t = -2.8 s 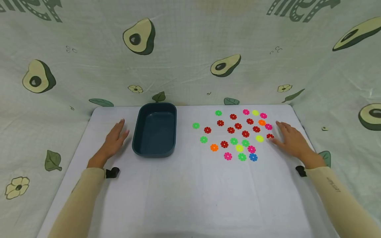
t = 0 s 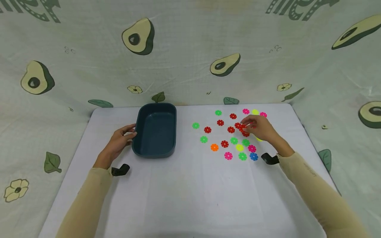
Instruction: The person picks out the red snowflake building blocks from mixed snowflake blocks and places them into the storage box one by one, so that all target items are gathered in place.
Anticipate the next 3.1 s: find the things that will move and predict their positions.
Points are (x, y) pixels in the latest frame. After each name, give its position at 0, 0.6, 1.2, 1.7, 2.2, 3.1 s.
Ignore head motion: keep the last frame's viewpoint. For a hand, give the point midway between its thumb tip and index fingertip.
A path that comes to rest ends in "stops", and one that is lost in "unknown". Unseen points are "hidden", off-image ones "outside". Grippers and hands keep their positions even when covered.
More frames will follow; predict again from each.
red snowflake block: (242, 128) (211, 127) (181, 123) (162, 122) (154, 121) (149, 123)
right hand: (245, 127) (213, 125) (182, 121) (163, 120) (154, 121) (151, 122)

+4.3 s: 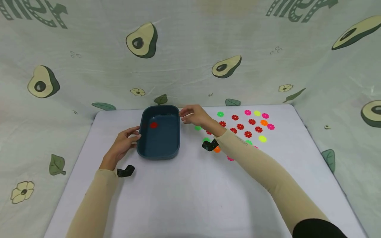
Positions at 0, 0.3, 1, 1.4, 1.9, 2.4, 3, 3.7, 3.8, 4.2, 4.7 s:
right hand: (182, 117) (195, 121) (220, 134) (227, 138) (231, 141) (229, 143) (228, 144) (227, 145) stops

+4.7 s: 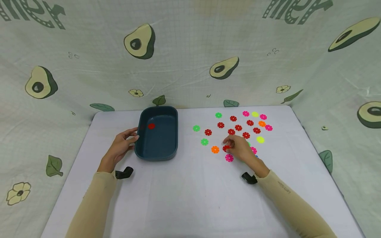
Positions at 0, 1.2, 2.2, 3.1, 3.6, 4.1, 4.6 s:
red snowflake block: (226, 149) (210, 141) (192, 135) (174, 132) (166, 129) (157, 126) (150, 125)
right hand: (227, 148) (214, 139) (195, 132) (176, 129) (167, 125) (157, 123) (151, 123)

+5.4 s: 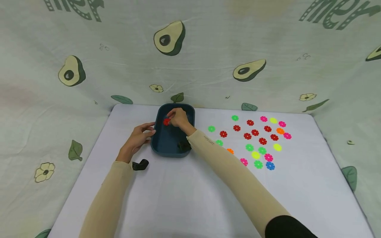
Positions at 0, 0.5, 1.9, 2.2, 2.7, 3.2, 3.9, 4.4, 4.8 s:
right hand: (168, 120) (168, 122) (169, 124) (168, 123) (171, 121) (193, 119) (220, 133) (233, 139) (240, 140)

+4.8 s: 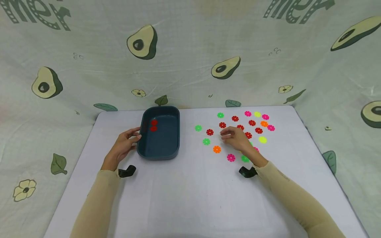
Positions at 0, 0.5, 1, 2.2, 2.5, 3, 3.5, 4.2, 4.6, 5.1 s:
red snowflake block: (210, 132) (210, 132) (210, 132) (210, 133) (210, 134) (211, 135) (208, 135) (193, 131) (185, 130) (176, 131)
right hand: (224, 137) (227, 138) (219, 133) (211, 132) (213, 131) (215, 133) (210, 133) (196, 129) (186, 128) (176, 129)

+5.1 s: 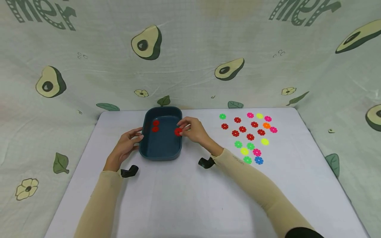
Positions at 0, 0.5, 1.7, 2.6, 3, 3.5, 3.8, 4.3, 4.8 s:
red snowflake block: (179, 132) (171, 133) (157, 131) (155, 135) stops
right hand: (179, 130) (172, 131) (157, 130) (155, 135) (155, 136) (154, 133) (155, 131) (169, 128) (193, 129)

